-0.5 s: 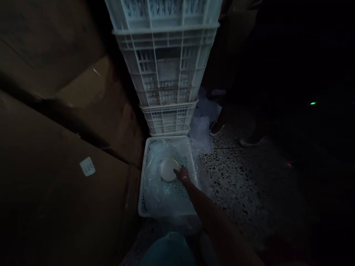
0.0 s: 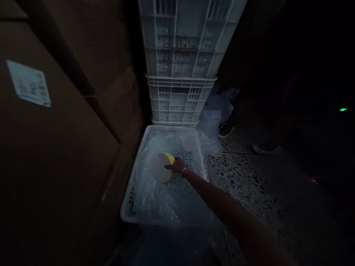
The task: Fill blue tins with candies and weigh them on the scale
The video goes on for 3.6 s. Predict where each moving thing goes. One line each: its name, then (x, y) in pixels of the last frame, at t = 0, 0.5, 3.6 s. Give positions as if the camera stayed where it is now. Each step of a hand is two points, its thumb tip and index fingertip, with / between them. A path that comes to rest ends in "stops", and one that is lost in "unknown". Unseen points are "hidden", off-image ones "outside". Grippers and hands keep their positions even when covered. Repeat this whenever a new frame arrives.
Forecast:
clear plastic liner bag of candies: (169, 183) (169, 183) (162, 180)
right hand: (166, 166)/(174, 161) (167, 171)/(166, 152) unknown

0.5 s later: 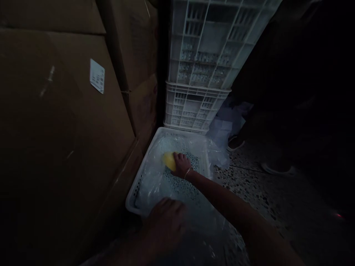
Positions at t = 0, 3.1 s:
clear plastic liner bag of candies: (175, 181) (169, 176)
left hand: (188, 226)/(187, 215) (142, 160)/(142, 155)

